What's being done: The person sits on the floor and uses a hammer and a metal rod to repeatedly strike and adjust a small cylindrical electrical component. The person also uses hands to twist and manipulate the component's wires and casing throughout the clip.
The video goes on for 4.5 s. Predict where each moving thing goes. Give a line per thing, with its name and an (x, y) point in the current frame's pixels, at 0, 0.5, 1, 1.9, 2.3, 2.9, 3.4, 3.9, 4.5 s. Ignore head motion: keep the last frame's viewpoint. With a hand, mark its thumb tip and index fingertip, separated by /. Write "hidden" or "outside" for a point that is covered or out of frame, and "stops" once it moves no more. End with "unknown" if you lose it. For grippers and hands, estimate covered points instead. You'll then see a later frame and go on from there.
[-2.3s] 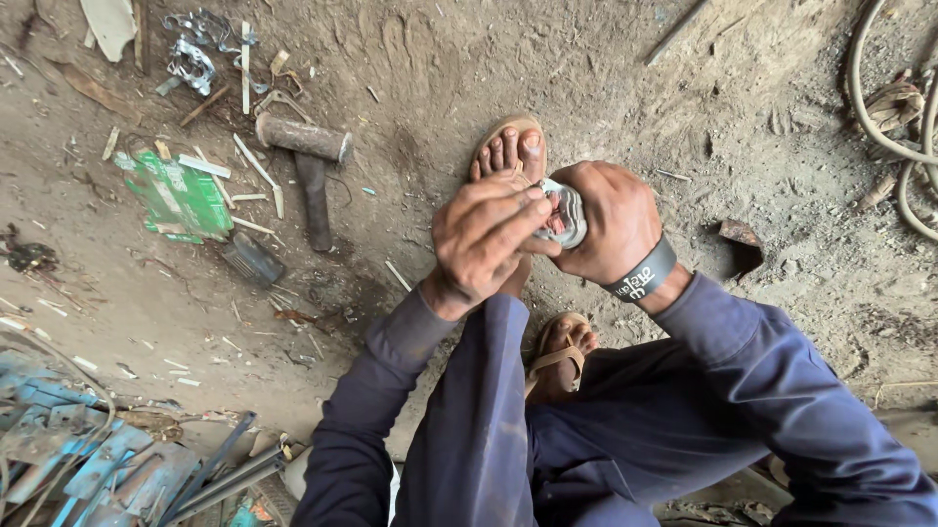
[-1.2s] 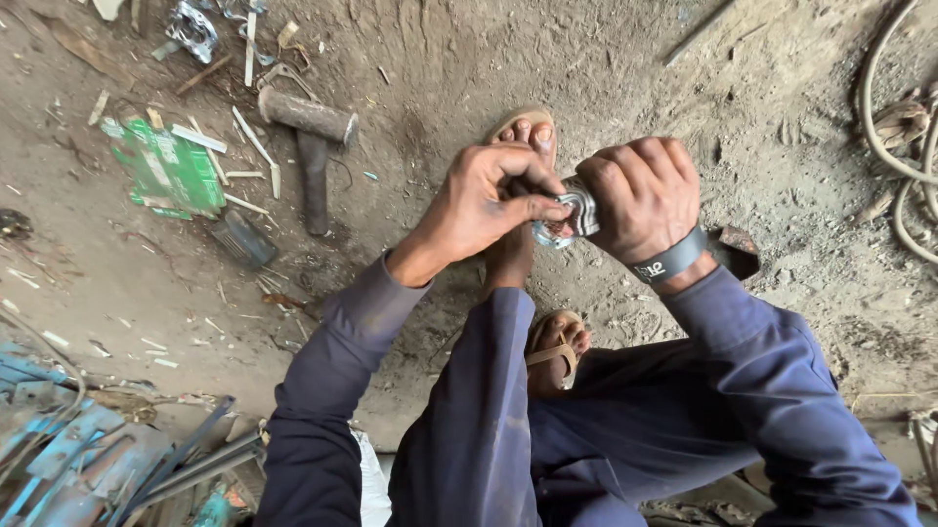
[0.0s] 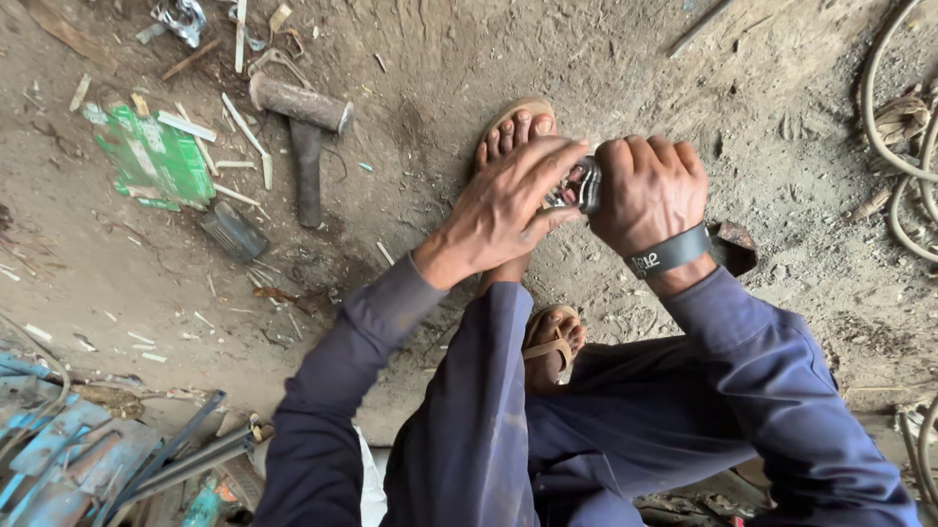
small cylindrical motor component with copper windings: (580, 186) (569, 190) (711, 116) (693, 124) (629, 142) (636, 180) (628, 183) (617, 174) (614, 156)
small shiny metal lamination scrap: hidden (564, 187) (519, 159) (296, 107) hidden hidden hidden hidden hidden
left hand: (578, 217)/(578, 146) (582, 206)/(566, 172) (510, 160)/(495, 151) (325, 94)/(286, 72) (616, 190)/(598, 128) (615, 207)/(615, 145) (612, 191)/(615, 137) (624, 206)/(627, 127) (612, 168)/(589, 100)
right hand: (594, 176)/(612, 163) (590, 174)/(603, 163) (702, 118)/(730, 86) (649, 148)/(684, 98) (647, 170)/(627, 107) (600, 215)/(633, 146) (609, 201)/(643, 144) (614, 187)/(645, 139) (620, 176)/(654, 132)

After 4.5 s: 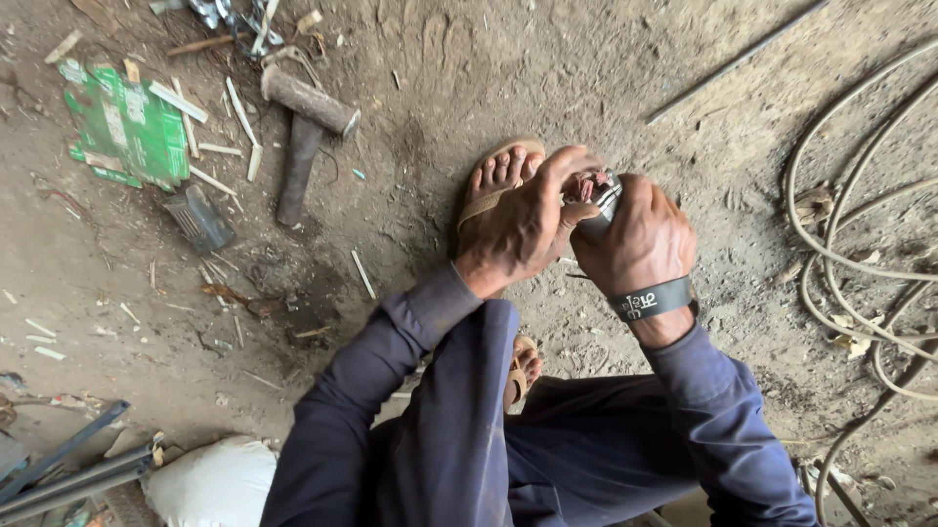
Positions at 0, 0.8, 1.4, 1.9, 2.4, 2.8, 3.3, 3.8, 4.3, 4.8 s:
small cylindrical motor component with copper windings: (594, 198) (622, 156) (589, 154) (574, 155) (566, 150) (528, 151) (535, 153) (546, 163) (538, 149) (538, 143)
left hand: (592, 207)/(579, 146) (559, 168)/(522, 112) (482, 170)/(452, 132) unknown
right hand: (594, 217)/(627, 184) (601, 183)/(652, 145) (576, 160)/(605, 159) (570, 153)/(584, 153) (561, 162)/(571, 161) (538, 161)/(554, 147) (591, 128)/(612, 126) (542, 136)/(572, 130) (573, 119)/(596, 127) (738, 49)/(761, 52)

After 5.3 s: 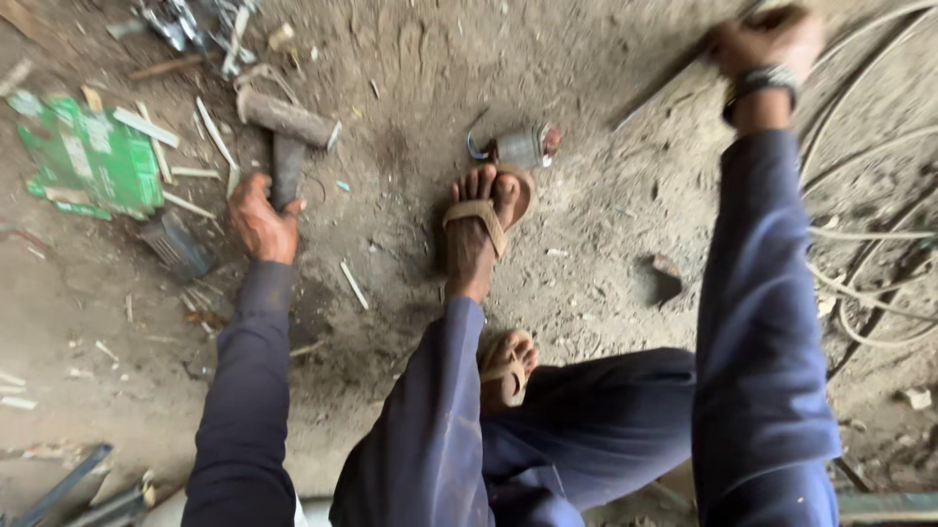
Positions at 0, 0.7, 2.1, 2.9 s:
long thin metal rod: (725, 32) (691, 122) (631, 210) (648, 197)
right hand: (738, 11)/outside (669, 114)/(682, 103) (600, 188)/(610, 180) (617, 174)/(632, 164)

